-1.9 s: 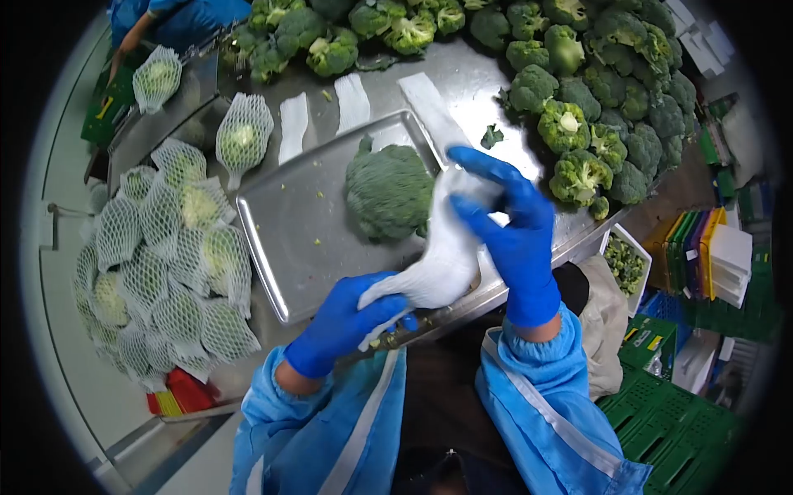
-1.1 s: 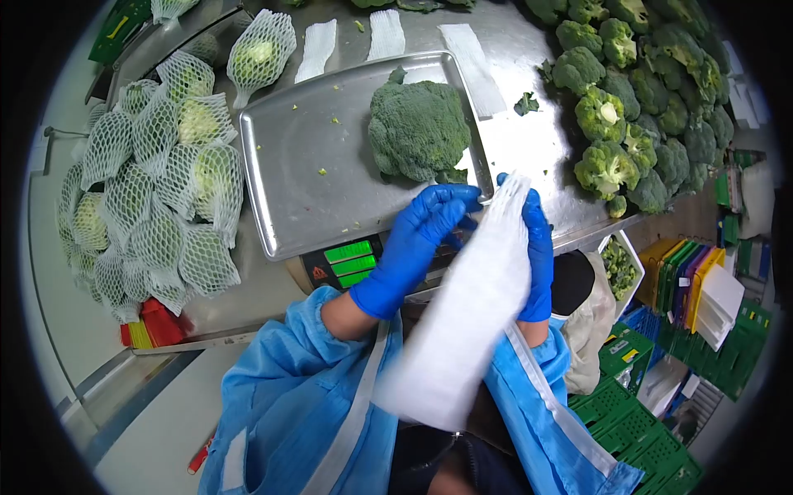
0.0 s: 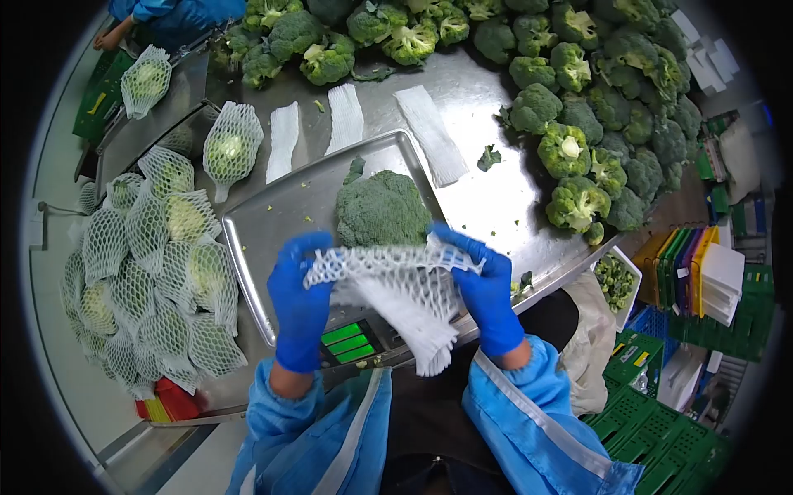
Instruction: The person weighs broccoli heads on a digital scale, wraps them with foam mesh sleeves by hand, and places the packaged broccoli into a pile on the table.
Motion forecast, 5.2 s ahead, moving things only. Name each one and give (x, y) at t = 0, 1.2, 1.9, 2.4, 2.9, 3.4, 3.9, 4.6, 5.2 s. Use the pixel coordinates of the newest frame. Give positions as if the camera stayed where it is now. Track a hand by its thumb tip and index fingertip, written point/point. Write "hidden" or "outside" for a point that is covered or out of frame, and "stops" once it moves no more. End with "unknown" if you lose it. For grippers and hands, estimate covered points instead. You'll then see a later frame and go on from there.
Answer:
large dark green broccoli head: (382, 213) (176, 195) (182, 183) stops
white foam mesh sleeve: (399, 291) (174, 188) (182, 178) stops
large bright green broccoli head: (577, 204) (577, 204) (577, 204) (531, 211) (366, 215) stops
white foam mesh sleeve: (283, 141) (283, 141) (283, 141) (283, 141) (283, 141) (252, 101) (406, 314) (477, 378) (367, 298)
left hand: (328, 263)/(321, 236) (154, 214)/(157, 201) (181, 202)/(168, 205) (262, 207)/(265, 180) (317, 197)/(310, 162) (264, 165)/(267, 165) (336, 376)/(355, 351) (369, 293)/(375, 284) (313, 275)/(302, 259)
right hand: (447, 261)/(448, 225) (442, 281)/(424, 270) (559, 218)/(591, 198) (541, 237)/(555, 224) (402, 258)/(410, 214) (458, 269)/(456, 247) (478, 225)/(482, 177) (448, 299)/(424, 293) (423, 308)/(417, 270)

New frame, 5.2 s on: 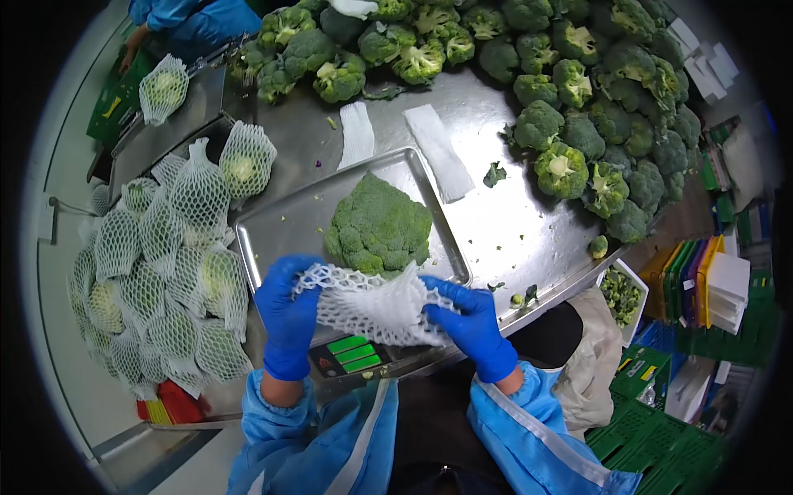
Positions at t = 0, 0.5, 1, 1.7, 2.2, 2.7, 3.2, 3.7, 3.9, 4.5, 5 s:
large bright green broccoli head: (378, 228) (340, 290) (354, 337) (351, 356) (175, 205) (160, 170) (154, 175) stops
white foam mesh sleeve: (375, 306) (353, 347) (372, 346) (351, 364) (180, 205) (159, 170) (154, 179) stops
small round broccoli head: (561, 171) (561, 171) (561, 171) (561, 171) (561, 171) (561, 171) (543, 179) (466, 202) (361, 213) (337, 252) (337, 252)
white foam mesh sleeve: (356, 134) (356, 134) (356, 134) (356, 134) (356, 134) (356, 134) (356, 134) (288, 110) (247, 172) (287, 255) (432, 373)
left hand: (323, 281)/(314, 266) (288, 259)/(324, 254) (319, 312)/(339, 296) (286, 296)/(301, 270) (142, 275)/(173, 234) (159, 178)/(148, 152) (331, 149)/(324, 140) (270, 144)/(279, 120) (229, 226)/(232, 189) (273, 307)/(272, 278) (396, 335)/(424, 338)
right hand: (429, 315)/(423, 279) (413, 336)/(393, 315) (435, 360)/(419, 329) (391, 334)/(366, 320) (371, 276)/(364, 240) (569, 216)/(589, 190) (533, 182)/(559, 153) (466, 228)/(496, 156) (357, 242)/(342, 203) (375, 295)/(365, 231) (496, 265)/(484, 246)

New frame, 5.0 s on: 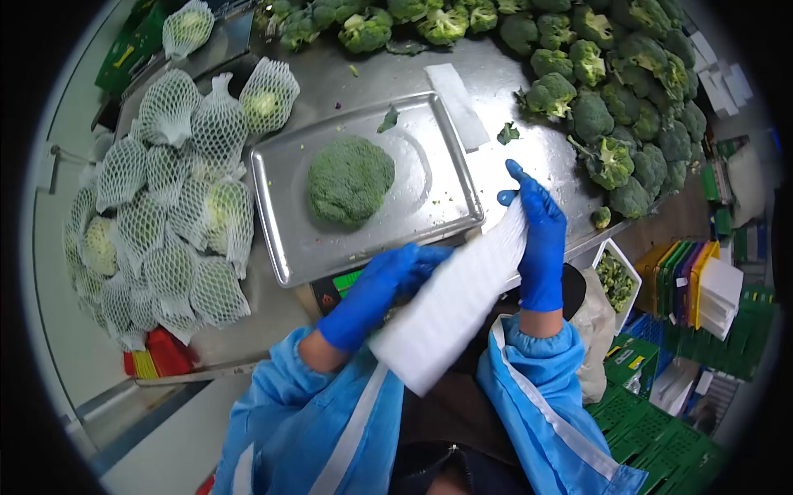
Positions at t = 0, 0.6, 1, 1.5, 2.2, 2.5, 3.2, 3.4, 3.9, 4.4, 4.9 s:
small round broccoli head: (349, 181) (349, 181) (349, 181) (349, 181) (335, 209) (347, 289) (81, 241) (94, 230) hidden hidden hidden
white foam mesh sleeve: (452, 297) (433, 320) (523, 282) (349, 299) (319, 270) (335, 296) (78, 235) (91, 225) hidden hidden hidden
left hand: (419, 252)/(444, 261) (453, 256)/(454, 233) (395, 223)/(405, 223) (355, 282)/(384, 285) (297, 201)/(314, 175) (310, 273)/(346, 256) (83, 272)/(80, 259) (112, 248)/(113, 242) (97, 186)/(65, 129) (262, 142)/(222, 98) (359, 162)/(307, 95)
right hand: (519, 190)/(507, 174) (482, 237)/(468, 225) (479, 239)/(458, 224) (455, 232)/(420, 229) (410, 228)/(391, 203) (424, 239)/(397, 220) (390, 254)/(371, 255) (398, 243)/(375, 249) (537, 171)/(520, 166) (519, 209)/(508, 197) (569, 219)/(559, 208)

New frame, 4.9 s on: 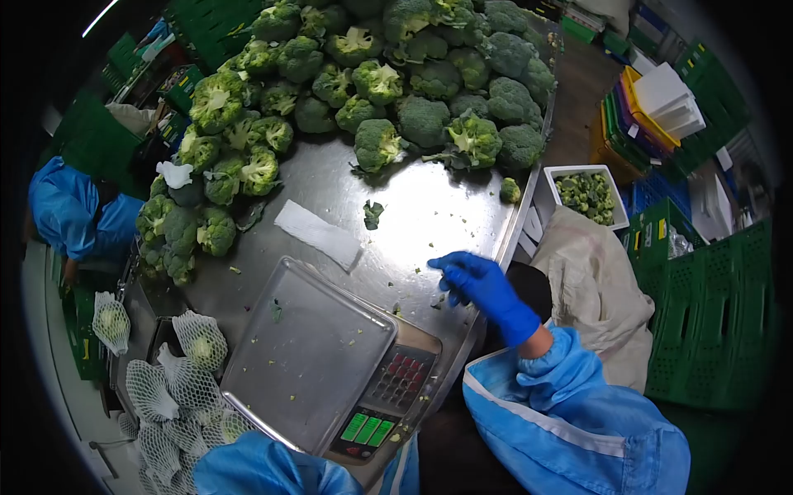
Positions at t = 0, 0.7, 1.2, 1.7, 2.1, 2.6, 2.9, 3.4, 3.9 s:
leafy broccoli head: (472, 141) (463, 142) (428, 194) (280, 354) (276, 362) stops
white foam mesh sleeve: (318, 234) (318, 234) (318, 234) (318, 234) (316, 233) (296, 360) (380, 408) (446, 411) (393, 432)
left hand: (247, 412)/(196, 386) (254, 411)/(190, 392) (261, 451)/(170, 423) outside/(134, 479) (358, 401)/(325, 367) (296, 376)/(276, 355) (373, 404)/(372, 383) (389, 390)/(364, 368) (301, 408)/(301, 397)
right hand: (450, 270)/(437, 264) (463, 152)/(472, 130) (423, 205)/(451, 160) (311, 383)/(271, 310) (343, 250)/(347, 229) (372, 408)/(361, 378) (361, 367)/(346, 335) (373, 377)/(361, 366) (379, 395)/(365, 396)

